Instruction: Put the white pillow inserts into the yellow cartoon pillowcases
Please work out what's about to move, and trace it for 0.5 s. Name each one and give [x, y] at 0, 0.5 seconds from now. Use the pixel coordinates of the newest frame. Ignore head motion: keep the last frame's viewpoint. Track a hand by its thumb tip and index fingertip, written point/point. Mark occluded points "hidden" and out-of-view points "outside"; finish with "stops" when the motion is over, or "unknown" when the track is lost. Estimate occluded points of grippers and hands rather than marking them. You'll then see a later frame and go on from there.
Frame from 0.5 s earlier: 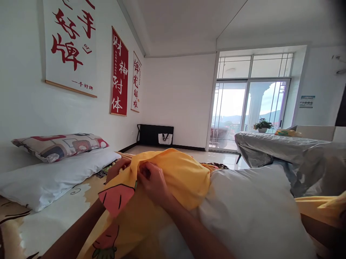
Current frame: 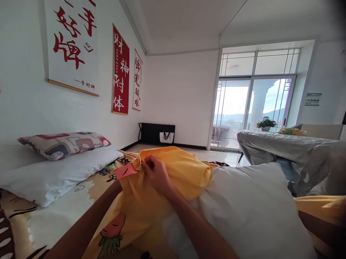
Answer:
right hand: [143, 164]/[144, 168] [142, 176]/[135, 172]

